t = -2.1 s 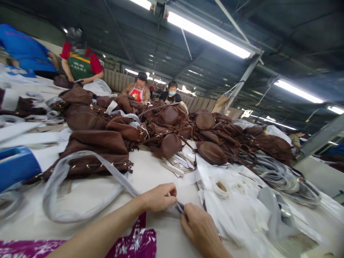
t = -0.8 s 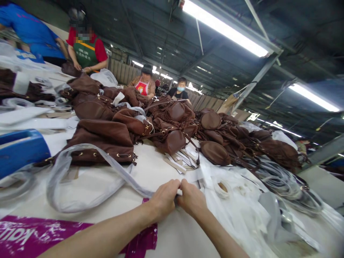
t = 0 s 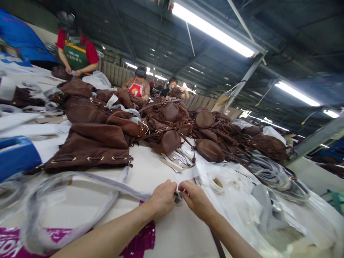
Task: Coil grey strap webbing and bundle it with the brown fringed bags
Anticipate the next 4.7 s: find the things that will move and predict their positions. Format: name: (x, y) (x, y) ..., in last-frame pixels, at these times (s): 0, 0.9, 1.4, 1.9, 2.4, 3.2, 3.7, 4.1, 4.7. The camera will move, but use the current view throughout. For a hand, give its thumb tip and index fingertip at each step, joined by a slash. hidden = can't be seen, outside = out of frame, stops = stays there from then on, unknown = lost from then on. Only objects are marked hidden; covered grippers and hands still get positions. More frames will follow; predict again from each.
grey wrapped strap: (81, 176) (94, 183) (100, 180) (103, 178) (107, 174) (111, 177) (111, 178) (115, 177) (117, 182)
left hand: (172, 196)/(176, 195) (169, 192)/(172, 193) (174, 194)/(174, 193) (172, 190)/(170, 188) (173, 192)/(170, 187) (171, 188)/(169, 184) (164, 185)/(166, 186) (172, 187)/(168, 183) (162, 185)/(164, 188)
right hand: (183, 196)/(180, 196) (176, 189)/(176, 194) (180, 194)/(182, 199) (174, 184)/(171, 191) (176, 191)/(174, 193) (176, 186)/(170, 184) (172, 185)/(168, 185) (175, 181)/(169, 182) (170, 190)/(168, 187)

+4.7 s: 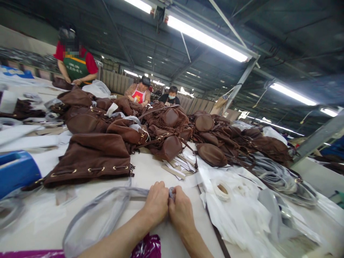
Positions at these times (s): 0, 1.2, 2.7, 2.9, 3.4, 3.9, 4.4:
grey wrapped strap: (118, 193) (118, 198) (122, 192) (122, 190) (117, 189) (116, 214) (120, 202)
left hand: (165, 194)/(168, 198) (173, 201)/(171, 197) (175, 203)/(173, 201) (170, 193)/(176, 189) (157, 180)/(163, 184) (170, 197)/(173, 195) (175, 194)/(176, 197)
right hand: (174, 199)/(171, 196) (174, 191)/(172, 195) (182, 203)/(179, 206) (181, 201)/(179, 203) (178, 208)/(176, 210) (176, 199)/(173, 198) (184, 209)/(176, 204)

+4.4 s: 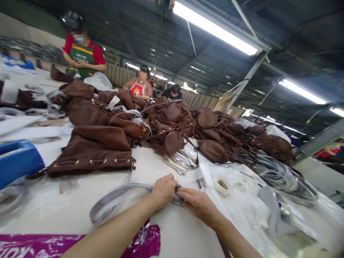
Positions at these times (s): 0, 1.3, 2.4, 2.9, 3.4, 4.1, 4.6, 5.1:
grey wrapped strap: (121, 193) (125, 199) (127, 204) (128, 207) (171, 184) (170, 181) (174, 186) (171, 183)
left hand: (175, 188)/(176, 191) (167, 184)/(169, 187) (175, 194)/(179, 190) (171, 188)/(175, 186) (165, 182)/(166, 184) (166, 182)/(166, 186) (168, 180)/(167, 184) (156, 186)/(158, 188)
right hand: (184, 203)/(176, 198) (177, 198)/(176, 199) (181, 194)/(178, 188) (184, 198)/(180, 200) (171, 190)/(166, 184) (172, 185)/(170, 186) (176, 195)/(172, 191) (175, 191)/(175, 193)

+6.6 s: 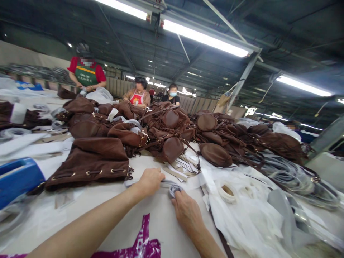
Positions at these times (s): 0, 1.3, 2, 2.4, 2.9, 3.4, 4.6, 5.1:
grey wrapped strap: (172, 188) (176, 187) (150, 193) (171, 195) (157, 174) (153, 177) (126, 199) (125, 191)
left hand: (158, 181)/(163, 184) (169, 187)/(169, 191) (175, 191)/(176, 192) (152, 187)/(154, 194) (153, 180)/(153, 181) (147, 177)/(151, 175) (122, 199)/(130, 206) (122, 192)/(131, 190)
right hand: (176, 200)/(174, 200) (176, 195)/(171, 196) (180, 190)/(177, 189) (180, 190)/(178, 189) (166, 175)/(164, 174) (150, 179)/(152, 170) (128, 216)/(124, 215) (126, 210)/(124, 206)

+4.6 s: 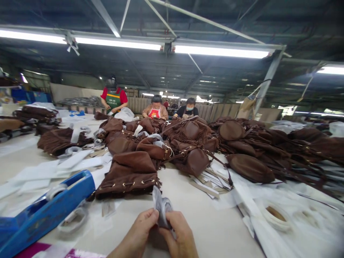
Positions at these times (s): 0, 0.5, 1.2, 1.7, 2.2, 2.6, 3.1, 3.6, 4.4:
grey wrapped strap: (163, 211) (161, 203) (161, 203) (160, 208) (160, 201) (157, 202) (155, 203) (156, 203) (154, 200)
beige paper strip: hidden hidden hidden hidden (199, 181) (176, 208) (166, 209) (148, 201) (147, 194)
left hand: (162, 210)/(169, 219) (160, 203)/(166, 202) (159, 203)/(164, 203) (160, 204)/(164, 207) (157, 199)/(161, 203) (157, 197)/(158, 201) (156, 198)/(157, 203) (156, 200)/(146, 187) (156, 205)/(156, 198)
right hand: (165, 229)/(163, 227) (162, 223)/(161, 218) (169, 201)/(166, 207) (168, 193)/(168, 195) (207, 188)/(203, 187) (181, 208)/(184, 216) (168, 209)/(169, 214) (155, 201)/(164, 202) (164, 208)/(163, 199)

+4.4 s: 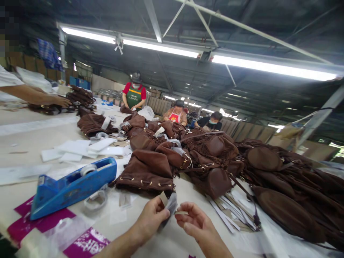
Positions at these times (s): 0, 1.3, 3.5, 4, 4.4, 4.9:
beige paper strip: (164, 199) (168, 203) hidden hidden (175, 211) (174, 211)
left hand: (172, 214)/(172, 207) (165, 209)/(166, 209) unknown
right hand: (183, 222)/(180, 211) (167, 199)/(165, 205) unknown

